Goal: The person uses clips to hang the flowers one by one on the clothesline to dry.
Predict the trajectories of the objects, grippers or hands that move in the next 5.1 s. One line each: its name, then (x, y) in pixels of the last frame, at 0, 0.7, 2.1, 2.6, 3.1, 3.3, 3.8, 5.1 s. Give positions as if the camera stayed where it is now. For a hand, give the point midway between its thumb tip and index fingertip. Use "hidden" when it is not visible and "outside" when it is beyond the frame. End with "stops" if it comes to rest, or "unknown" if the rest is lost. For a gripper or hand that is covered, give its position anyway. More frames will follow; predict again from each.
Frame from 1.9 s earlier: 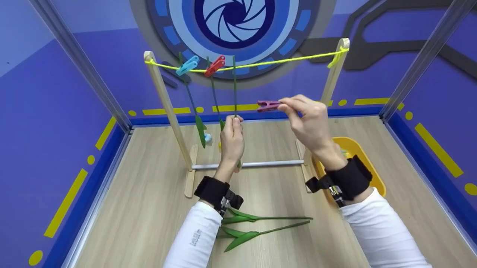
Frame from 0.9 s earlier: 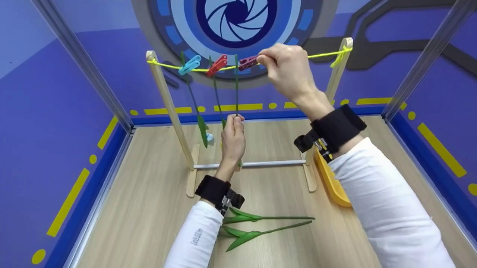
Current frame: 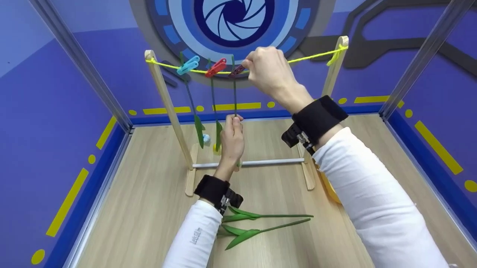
light blue clothespin: (345, 166) (345, 166) (345, 166) (345, 166) (345, 163) (345, 162) (344, 162) (326, 156)
left hand: (243, 122) (243, 122) (242, 135) (258, 146) (268, 157) (274, 161) (279, 169) (287, 180)
right hand: (246, 67) (246, 69) (334, 135) (343, 150) (345, 162) (345, 168) (346, 170) (327, 161)

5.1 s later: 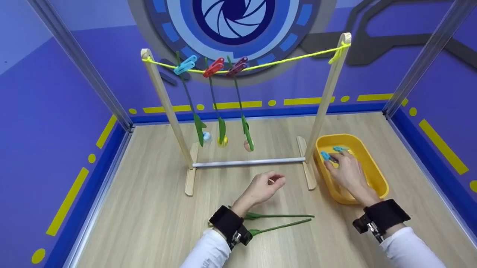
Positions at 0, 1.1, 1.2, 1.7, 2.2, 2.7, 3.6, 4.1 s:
light blue clothespin: (327, 156) (289, 174) (286, 176) (282, 178) (279, 178) (278, 179) (277, 178) (281, 178)
left hand: (287, 180) (283, 176) (284, 176) (284, 179) (278, 178) (278, 181) (274, 180) (268, 181)
right hand: (329, 161) (292, 178) (290, 179) (284, 180) (285, 177) (281, 181) (284, 182) (288, 182)

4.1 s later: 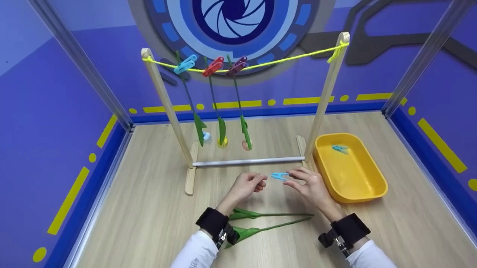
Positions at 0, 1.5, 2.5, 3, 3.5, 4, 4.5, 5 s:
light blue clothespin: (280, 176) (286, 176) (287, 179) stops
pale yellow tulip: (262, 214) (263, 214) (262, 213) (259, 203) (250, 188) (249, 181) (250, 175) (252, 163)
left hand: (268, 180) (271, 214) (264, 217) (264, 208) (256, 193) (255, 185) (257, 177) (259, 166)
right hand: (287, 180) (294, 182) (294, 184) (296, 184) (296, 183) (297, 186) stops

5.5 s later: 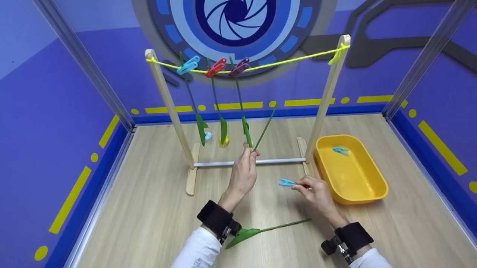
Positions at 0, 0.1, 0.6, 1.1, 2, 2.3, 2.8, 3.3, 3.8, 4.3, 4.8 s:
light blue clothespin: (287, 183) (287, 183) (288, 184) (290, 184) (297, 168) (301, 149) (297, 119) (287, 95) (280, 71) (273, 61) (268, 67)
pale yellow tulip: (253, 153) (253, 150) (253, 128) (257, 114) stops
left hand: (260, 156) (260, 152) (261, 131) (264, 120) stops
right hand: (296, 189) (296, 189) (296, 189) (298, 189) (306, 170) (311, 151) (308, 121) (299, 96) (292, 70) (285, 57) (277, 61)

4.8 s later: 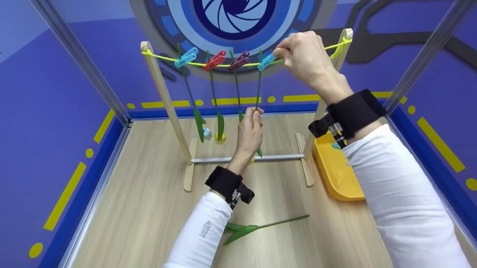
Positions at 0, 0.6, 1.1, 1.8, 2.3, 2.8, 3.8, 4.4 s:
left hand: (263, 116) (264, 116) (265, 116) (267, 117) (265, 122) (261, 134) (273, 168) (268, 170)
right hand: (277, 55) (275, 61) (274, 60) (311, 81) (334, 109) (339, 133) (334, 150) (332, 157)

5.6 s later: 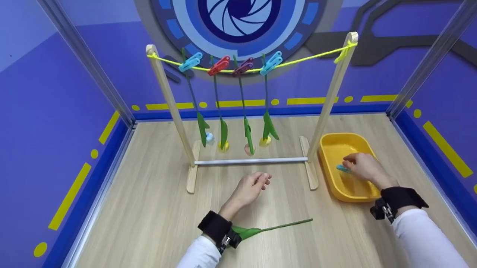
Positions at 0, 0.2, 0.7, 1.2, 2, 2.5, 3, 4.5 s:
light blue clothespin: (342, 168) (343, 167) (340, 172) (340, 163) (303, 172) (282, 186) (281, 188) (270, 185)
left hand: (272, 178) (272, 179) (273, 181) (272, 183) (274, 184) (277, 186) (278, 190) (269, 187)
right hand: (344, 165) (343, 170) (344, 177) (340, 169) (302, 179) (282, 191) (278, 194) (277, 188)

